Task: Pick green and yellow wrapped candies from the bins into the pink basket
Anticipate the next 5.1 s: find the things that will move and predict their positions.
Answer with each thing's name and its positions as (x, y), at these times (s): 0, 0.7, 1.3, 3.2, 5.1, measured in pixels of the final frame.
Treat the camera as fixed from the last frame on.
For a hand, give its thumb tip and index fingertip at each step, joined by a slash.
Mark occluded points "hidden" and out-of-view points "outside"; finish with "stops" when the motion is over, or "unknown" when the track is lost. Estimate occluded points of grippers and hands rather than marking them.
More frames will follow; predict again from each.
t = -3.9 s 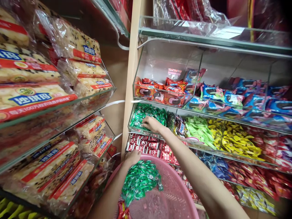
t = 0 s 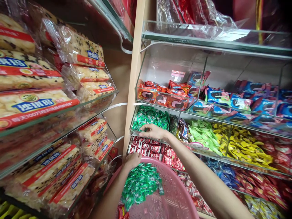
small bunch of green wrapped candies: (140, 131) (144, 130) (148, 125) hidden hidden
small bunch of green wrapped candies: hidden hidden hidden (150, 175) (144, 128)
right hand: (139, 135)/(139, 132) (145, 133)/(143, 131) (148, 127)/(147, 124) (150, 179)/(150, 176) (143, 128)/(145, 134)

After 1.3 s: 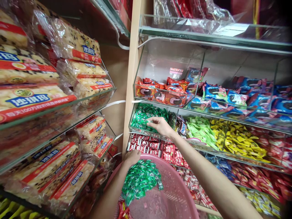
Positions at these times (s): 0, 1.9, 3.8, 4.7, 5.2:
small bunch of green wrapped candies: hidden (150, 171) (142, 125) (144, 123) (145, 122)
right hand: (147, 124)/(146, 122) (149, 174)/(149, 172) (142, 125)/(144, 131) (147, 126)/(142, 123) (142, 124)/(144, 124)

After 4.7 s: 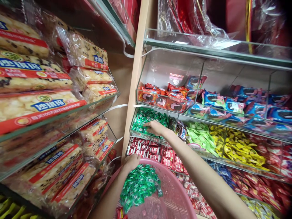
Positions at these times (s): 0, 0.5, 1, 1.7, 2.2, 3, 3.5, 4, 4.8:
pink plastic basket: (150, 196) (150, 196) (151, 195) (150, 195) (151, 198) (150, 202) stops
small bunch of green wrapped candies: hidden hidden hidden hidden hidden (150, 169) (149, 172) (150, 174) (145, 163)
right hand: (147, 130)/(143, 127) (143, 128)/(145, 128) (148, 128)/(149, 130) (143, 131)/(146, 128) (146, 125)/(147, 124) (152, 174)/(150, 172) (150, 174)/(148, 174) (152, 175)/(149, 176) (146, 166)/(147, 166)

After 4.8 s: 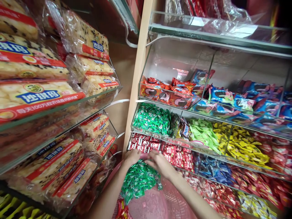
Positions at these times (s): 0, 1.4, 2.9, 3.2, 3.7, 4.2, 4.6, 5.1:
pink plastic basket: (150, 194) (150, 187) stops
small bunch of green wrapped candies: (146, 158) (136, 123) (143, 118) hidden hidden hidden hidden hidden
right hand: (147, 161)/(148, 161) (142, 120)/(136, 124) (144, 120)/(141, 121) (150, 124)/(153, 127) (147, 129)/(148, 126) (145, 127)/(147, 125) (151, 127)/(152, 125) (154, 129)/(153, 124)

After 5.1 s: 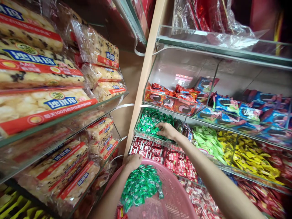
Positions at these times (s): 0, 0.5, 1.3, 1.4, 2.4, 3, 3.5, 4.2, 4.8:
pink plastic basket: (151, 195) (151, 196) (151, 196) (151, 196) (151, 201) stops
small bunch of green wrapped candies: hidden hidden hidden hidden hidden hidden (144, 170) (148, 170) (145, 146)
right hand: (157, 134)/(156, 129) (153, 135)/(152, 131) (154, 135)/(152, 131) (154, 133)/(152, 129) (152, 132)/(154, 132) (151, 162)/(150, 160) (146, 172)/(145, 175) (147, 174)/(148, 172) (147, 148)/(145, 147)

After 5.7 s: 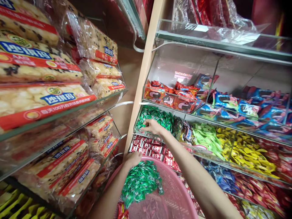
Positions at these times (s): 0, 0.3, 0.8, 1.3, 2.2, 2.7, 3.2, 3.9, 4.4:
right hand: (140, 130)/(143, 126) (141, 129)/(143, 125) (145, 130)/(142, 126) (144, 130)/(142, 129) (159, 128)/(158, 124) (154, 133)/(154, 128) (157, 131)/(160, 130) (161, 134)/(159, 132) (161, 135)/(158, 132)

